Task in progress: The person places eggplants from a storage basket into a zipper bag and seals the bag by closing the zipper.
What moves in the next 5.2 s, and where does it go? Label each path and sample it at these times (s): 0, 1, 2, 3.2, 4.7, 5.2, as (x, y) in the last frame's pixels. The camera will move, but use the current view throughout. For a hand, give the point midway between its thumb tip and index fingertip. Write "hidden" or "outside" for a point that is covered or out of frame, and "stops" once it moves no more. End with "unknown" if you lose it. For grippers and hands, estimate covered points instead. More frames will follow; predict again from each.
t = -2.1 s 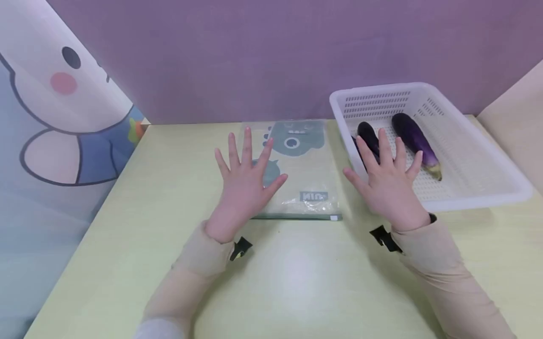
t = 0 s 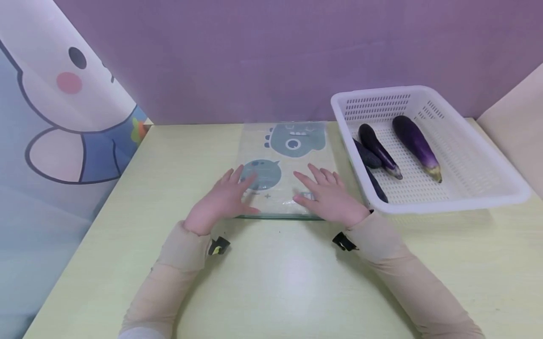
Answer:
left hand: (256, 193) (254, 206) (254, 200) (252, 203) (253, 182) (258, 175)
right hand: (294, 185) (294, 207) (297, 206) (297, 192) (299, 178) (300, 179)

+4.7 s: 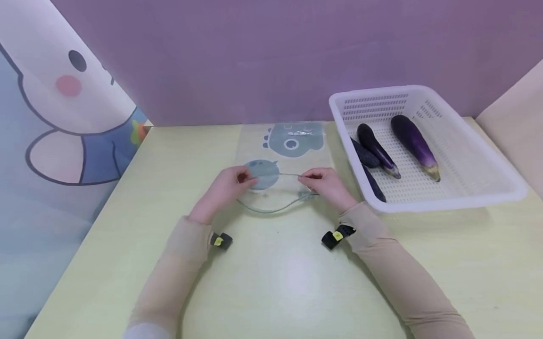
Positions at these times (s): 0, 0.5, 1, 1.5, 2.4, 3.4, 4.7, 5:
right hand: (297, 178) (298, 178) (298, 184) (301, 184) (305, 182) (299, 172) (300, 169) (307, 161)

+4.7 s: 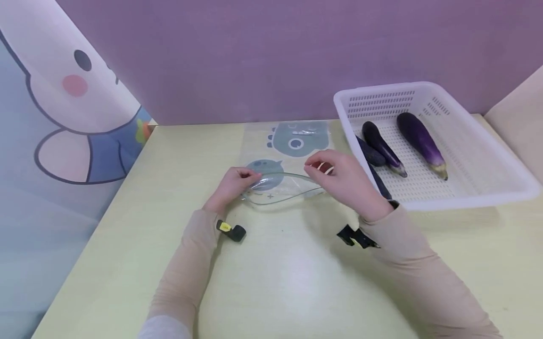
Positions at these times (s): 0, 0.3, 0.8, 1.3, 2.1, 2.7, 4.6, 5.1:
right hand: (305, 168) (312, 159) (343, 139) (379, 125) (416, 123) (420, 123) unknown

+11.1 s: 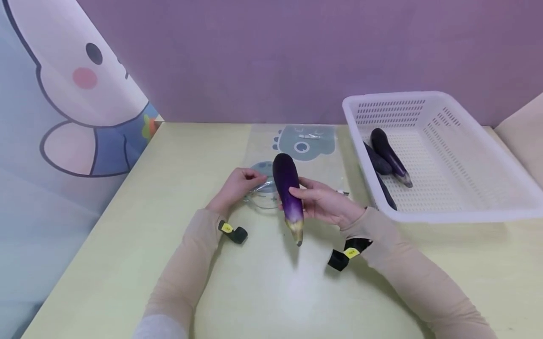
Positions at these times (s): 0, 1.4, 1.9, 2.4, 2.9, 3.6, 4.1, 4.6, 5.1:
large purple eggplant: (288, 195) (287, 211) (286, 203) (286, 198) (283, 198) (280, 169) (273, 161) (267, 161) (263, 157)
right hand: (284, 184) (280, 205) (279, 194) (282, 188) (280, 189) (279, 162) (268, 159) (261, 161) (261, 159)

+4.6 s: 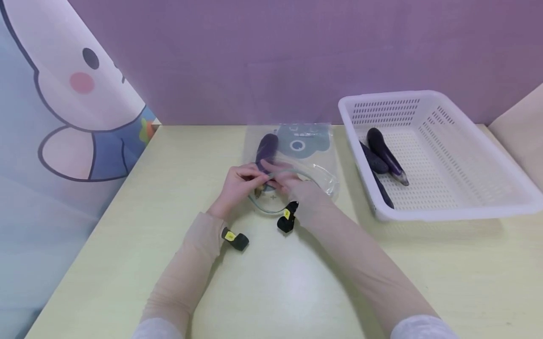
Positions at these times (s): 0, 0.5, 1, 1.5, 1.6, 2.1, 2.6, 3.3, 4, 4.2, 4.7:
large purple eggplant: (265, 162) (261, 159) (256, 158) stops
right hand: (259, 162) (259, 160) (257, 163) (256, 165) (256, 167) (258, 165) (261, 167) (265, 179) (270, 187) (271, 188) (275, 197)

